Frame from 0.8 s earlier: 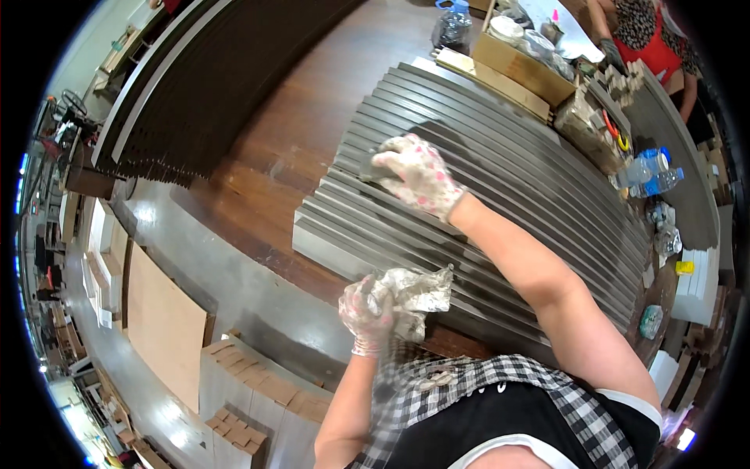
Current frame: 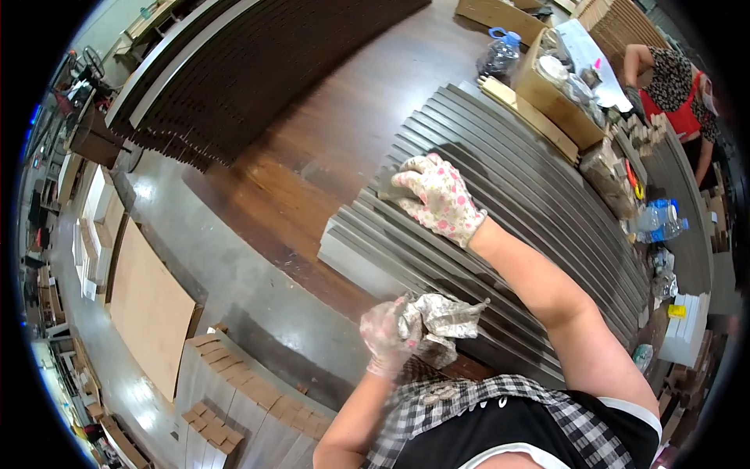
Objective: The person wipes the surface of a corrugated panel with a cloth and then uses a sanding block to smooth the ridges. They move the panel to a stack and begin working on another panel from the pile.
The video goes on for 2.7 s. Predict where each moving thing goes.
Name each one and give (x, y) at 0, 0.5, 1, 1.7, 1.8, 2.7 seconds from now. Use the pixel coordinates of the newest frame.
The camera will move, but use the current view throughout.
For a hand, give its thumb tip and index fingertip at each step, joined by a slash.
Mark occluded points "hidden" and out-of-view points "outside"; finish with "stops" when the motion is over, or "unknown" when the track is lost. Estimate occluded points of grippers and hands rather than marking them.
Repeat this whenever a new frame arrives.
stained white cloth: (439, 324) (406, 311) (404, 307) (439, 316) (437, 313) (426, 310)
small gray sanding block: (391, 186) (573, 319) (620, 337) (401, 203) (446, 231) (576, 298)
left hand: (409, 314)/(403, 299) (384, 296)/(372, 283) (383, 294)/(370, 281) (414, 304)/(402, 290) (409, 300)/(398, 287) (405, 299)/(396, 285)
right hand: (407, 202)/(400, 182) (577, 334)/(581, 321) (615, 350)/(623, 339) (413, 222)/(406, 201) (457, 249)/(452, 230) (575, 317)/(586, 303)

